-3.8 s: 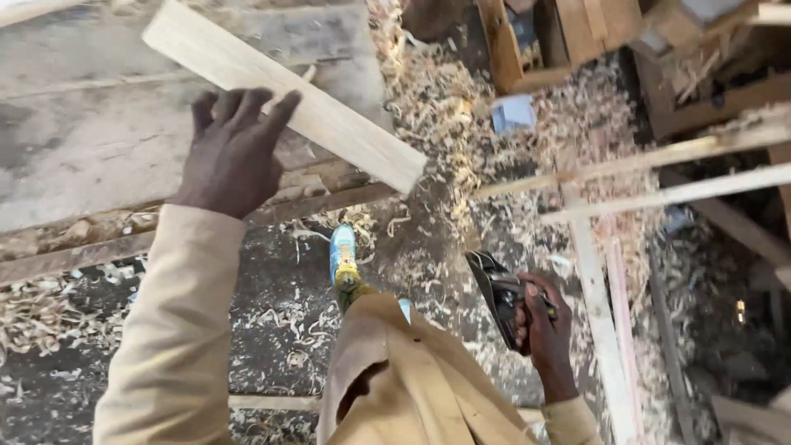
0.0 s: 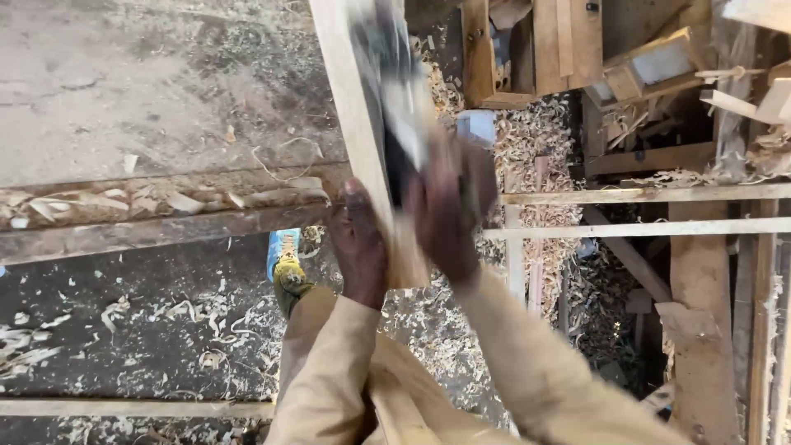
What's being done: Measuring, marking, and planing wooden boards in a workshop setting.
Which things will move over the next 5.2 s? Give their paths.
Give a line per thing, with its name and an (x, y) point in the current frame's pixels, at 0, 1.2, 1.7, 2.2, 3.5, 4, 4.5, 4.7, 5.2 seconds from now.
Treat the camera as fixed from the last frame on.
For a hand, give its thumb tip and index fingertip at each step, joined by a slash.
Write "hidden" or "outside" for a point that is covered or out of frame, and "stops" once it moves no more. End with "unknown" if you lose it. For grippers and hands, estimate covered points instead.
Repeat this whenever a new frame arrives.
pale wooden board: (361, 117) (354, 115) (358, 108) (362, 123) (349, 112) (354, 145) (358, 128) (346, 127) (344, 110)
black metal hand plane: (402, 111) hidden (432, 281) (418, 140) (401, 110) (385, 119) (411, 230) (339, 18) (435, 307)
left hand: (350, 184)/(366, 221) (348, 186)/(367, 206) (348, 191)/(374, 191) (356, 187)/(375, 225) (346, 189)/(374, 218) (340, 196)/(359, 224) (345, 202)/(367, 192) (330, 197)/(357, 226) (340, 194)/(376, 195)

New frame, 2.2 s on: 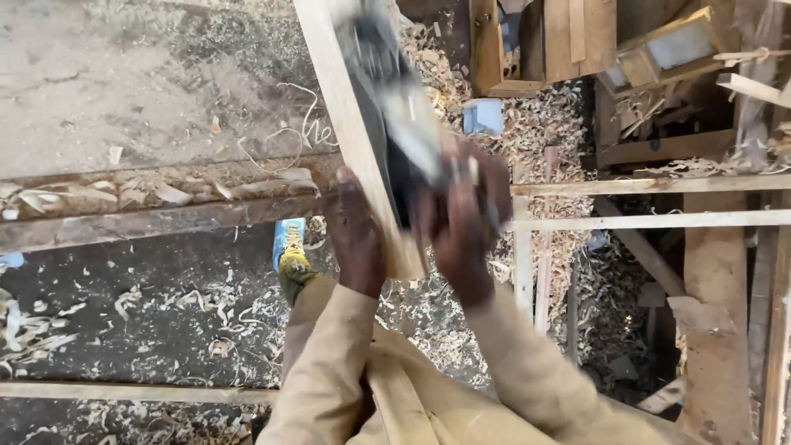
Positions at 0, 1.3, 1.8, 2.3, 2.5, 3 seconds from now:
pale wooden board: (347, 109) (335, 98) (340, 132) (347, 115) (333, 114) (331, 97)
black metal hand plane: (405, 126) (389, 94) (364, 103) (399, 219) outside (426, 296)
left hand: (342, 176)/(364, 214) (334, 178)/(364, 207) (327, 184)/(348, 213) (335, 191)/(359, 181) (318, 186)/(347, 215) (329, 183)/(367, 184)
right hand: (454, 198)/(443, 181) (415, 151)/(431, 140) (405, 123)/(390, 102) (424, 284)/(426, 266) outside (451, 380)/(457, 343)

